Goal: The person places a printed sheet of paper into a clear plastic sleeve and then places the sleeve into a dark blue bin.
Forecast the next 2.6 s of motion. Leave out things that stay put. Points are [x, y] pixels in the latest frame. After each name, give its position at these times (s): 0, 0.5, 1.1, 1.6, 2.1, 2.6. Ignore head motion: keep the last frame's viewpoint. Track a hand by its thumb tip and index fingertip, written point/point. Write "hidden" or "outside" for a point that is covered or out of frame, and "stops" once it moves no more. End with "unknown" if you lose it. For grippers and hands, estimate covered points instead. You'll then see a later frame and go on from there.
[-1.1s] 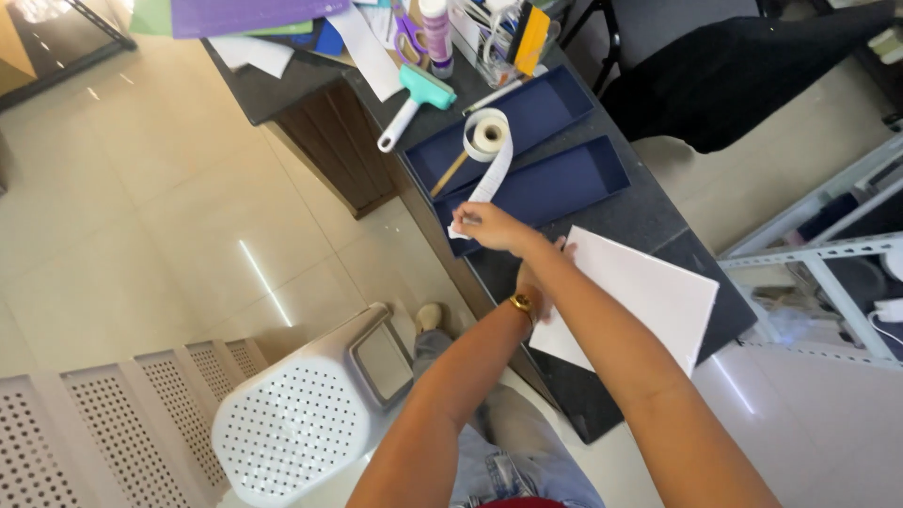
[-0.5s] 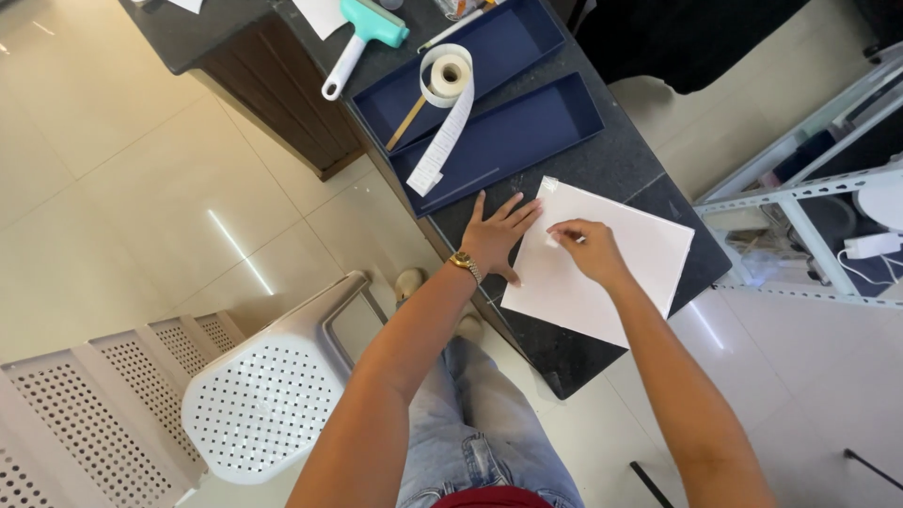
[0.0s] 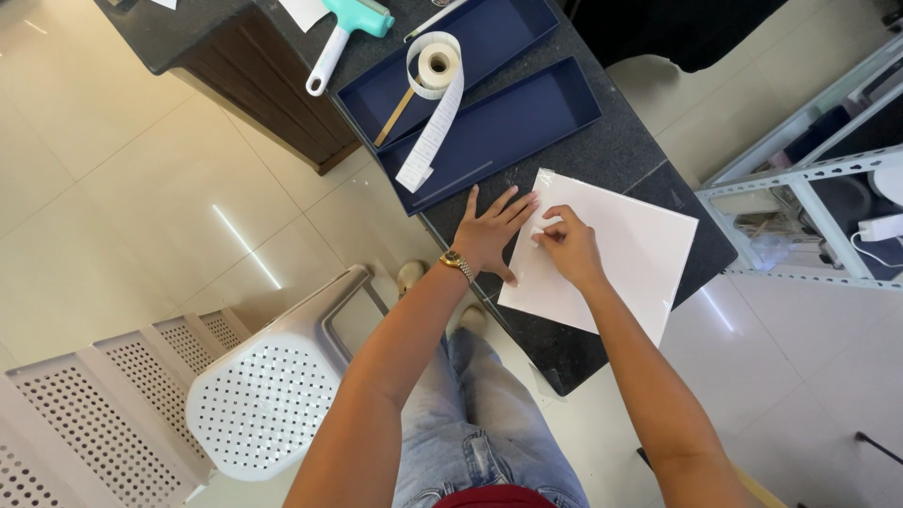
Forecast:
left hand: [514, 285]/[537, 204] [514, 285]/[538, 203] [511, 286]/[537, 202] [509, 283]/[536, 200] [505, 265]/[541, 195] [516, 243]/[544, 185]
right hand: [538, 238]/[544, 220] [535, 241]/[546, 214] [536, 239]/[547, 212] [536, 230]/[551, 215] [513, 279]/[512, 265] [507, 317]/[508, 291]

